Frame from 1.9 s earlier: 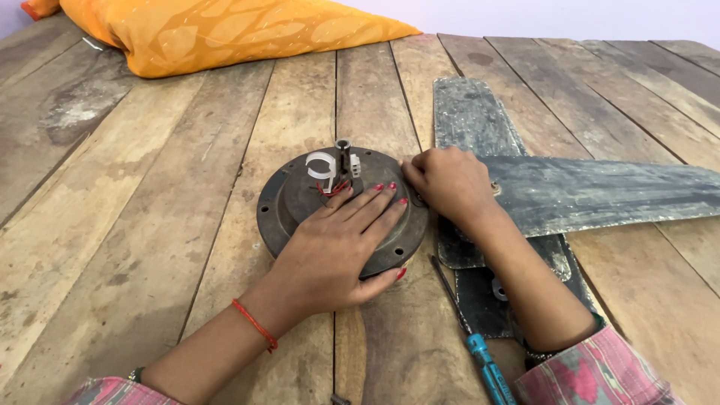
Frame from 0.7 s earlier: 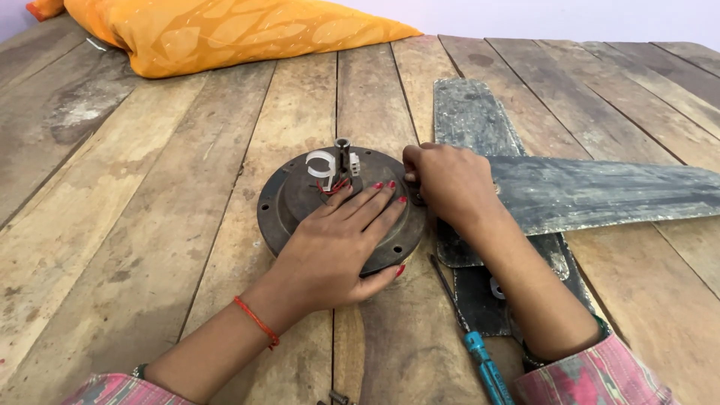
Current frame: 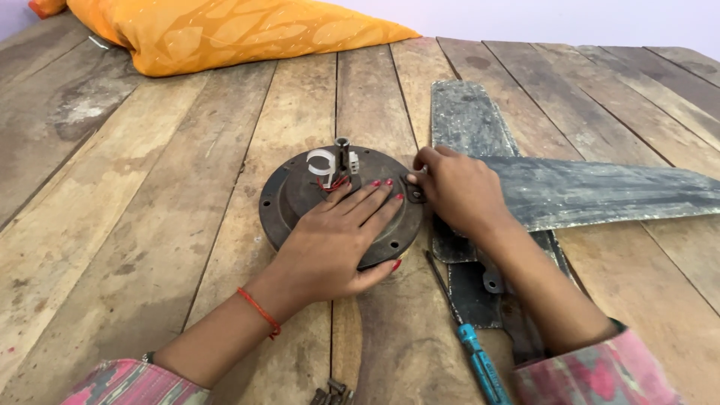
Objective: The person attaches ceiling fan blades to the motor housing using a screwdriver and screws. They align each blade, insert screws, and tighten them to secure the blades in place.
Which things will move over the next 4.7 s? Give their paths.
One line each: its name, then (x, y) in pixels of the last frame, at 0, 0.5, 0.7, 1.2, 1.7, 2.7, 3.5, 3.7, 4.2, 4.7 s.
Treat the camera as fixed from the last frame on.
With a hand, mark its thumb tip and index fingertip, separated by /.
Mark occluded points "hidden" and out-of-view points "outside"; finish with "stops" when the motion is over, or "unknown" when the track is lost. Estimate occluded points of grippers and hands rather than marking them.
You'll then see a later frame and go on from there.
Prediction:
worn gray fan blade with bracket: (583, 194) (583, 194) (583, 194) (577, 190) (578, 195) (608, 188) (599, 180) stops
left hand: (396, 264)/(395, 197) (395, 267)/(394, 200) (394, 267)/(395, 200) (392, 280)/(396, 200) (388, 280)/(395, 203) (386, 278)/(394, 204) stops
right hand: (411, 175)/(422, 168) (487, 219)/(500, 206) (515, 217)/(530, 209) (528, 210)/(539, 194) (575, 224)/(532, 177) (452, 199)/(430, 177) (408, 173)/(413, 174) (404, 181)/(416, 173) (416, 175)/(419, 175) (438, 316)/(463, 291)

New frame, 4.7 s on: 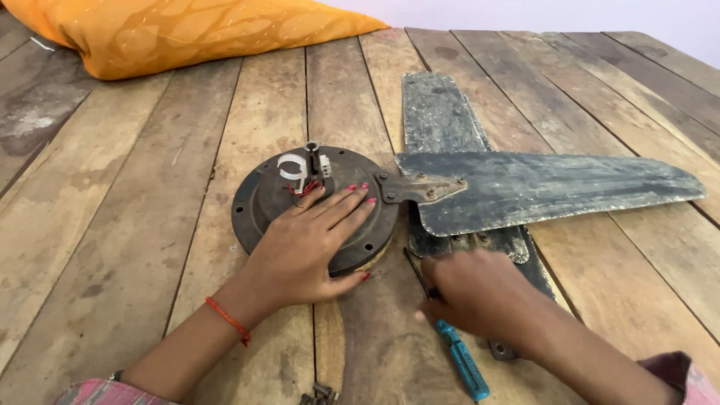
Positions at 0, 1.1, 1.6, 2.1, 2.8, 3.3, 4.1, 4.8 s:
blue-handled screwdriver: (446, 327) (511, 266) (457, 204) (445, 136) (464, 135) (438, 126) (410, 122) (432, 122)
right hand: (419, 310)/(443, 285) (490, 256)/(491, 262) (466, 224)/(464, 204) (463, 114)/(486, 72) (482, 116)/(502, 76) (439, 112)/(468, 45) (396, 124)/(416, 51) (403, 116)/(462, 65)

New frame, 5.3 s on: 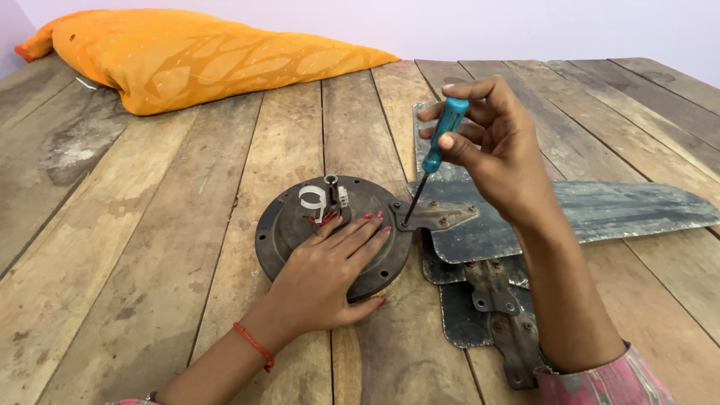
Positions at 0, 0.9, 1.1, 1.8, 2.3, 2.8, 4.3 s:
blue-handled screwdriver: (433, 160) (436, 154) (427, 153) (415, 155) (425, 153) (441, 150) (442, 139)
right hand: (437, 136)/(445, 97) (415, 132)/(459, 92) (416, 134)/(442, 93) (401, 132)/(434, 99) (402, 118)/(429, 79) (440, 135)/(457, 75) (437, 126)/(478, 77)

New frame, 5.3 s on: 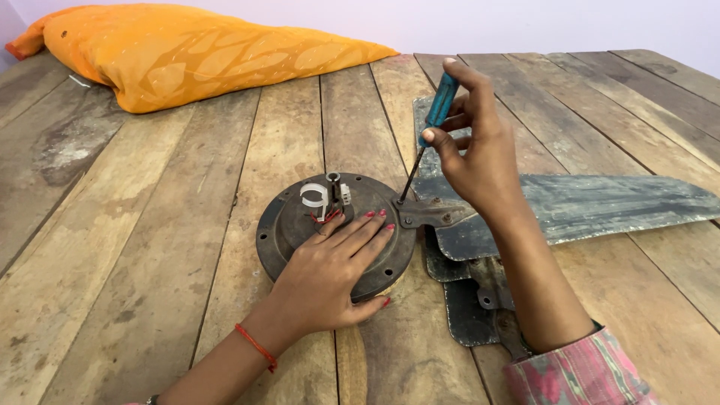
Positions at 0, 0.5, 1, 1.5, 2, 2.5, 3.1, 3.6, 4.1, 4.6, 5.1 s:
blue-handled screwdriver: (428, 136) (421, 136) (429, 135) (426, 132) (420, 139) (421, 138) (434, 137) (451, 142) (447, 148) (433, 151) (437, 156)
right hand: (425, 131)/(446, 69) (417, 126)/(437, 73) (430, 115)/(453, 75) (410, 130)/(442, 73) (424, 127)/(417, 70) (420, 128)/(424, 73) (432, 124)/(455, 70) (453, 127)/(478, 70) (446, 134)/(467, 76) (433, 143)/(434, 77) (431, 152)/(446, 88)

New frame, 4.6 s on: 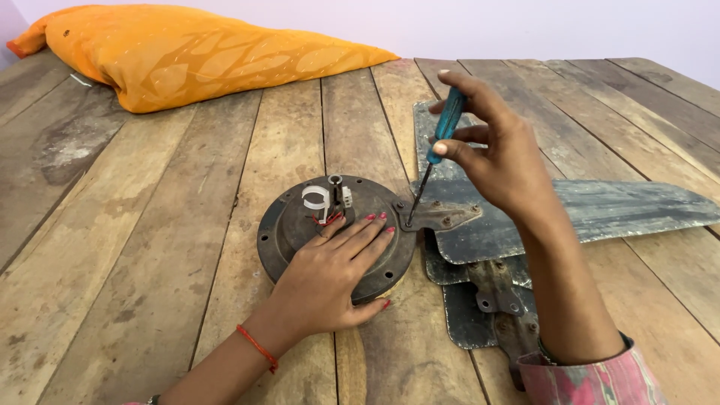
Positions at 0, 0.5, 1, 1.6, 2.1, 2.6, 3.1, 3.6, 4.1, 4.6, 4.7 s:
blue-handled screwdriver: (435, 154) (439, 159) (425, 155) (452, 158) (430, 160) (433, 153) (435, 154) (432, 152) (438, 152) (436, 153) (431, 154)
right hand: (435, 147)/(438, 81) (433, 155)/(449, 92) (415, 148)/(432, 79) (446, 152)/(474, 93) (414, 142)/(448, 112) (430, 138)/(446, 71) (420, 133)/(454, 86) (421, 134)/(443, 73) (435, 129)/(451, 76) (435, 138)/(446, 73) (434, 142)/(439, 73)

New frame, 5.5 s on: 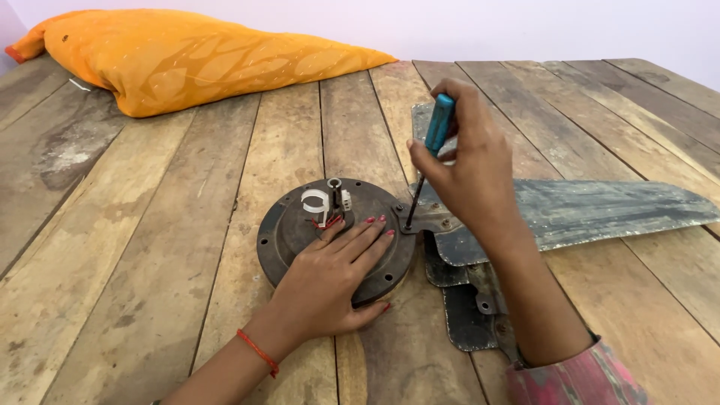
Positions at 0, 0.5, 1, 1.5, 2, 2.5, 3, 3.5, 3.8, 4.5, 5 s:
blue-handled screwdriver: (428, 161) (422, 160) (443, 152) (501, 122) (583, 227) (555, 181) (541, 188) (501, 168) (509, 146) (549, 106) (551, 86)
worn gray fan blade with bracket: (424, 128) (424, 128) (424, 128) (424, 128) (424, 128) (424, 128) (461, 161) (453, 155) (455, 132) (483, 85) (471, 72)
right hand: (409, 138)/(433, 87) (415, 160)/(413, 118) (422, 152)/(461, 121) (481, 124)/(479, 99) (535, 214)/(543, 208) (516, 177)/(525, 172) (485, 190)/(521, 187) (479, 165)/(498, 166) (489, 134)/(503, 137) (535, 89)/(539, 90) (530, 67)/(537, 62)

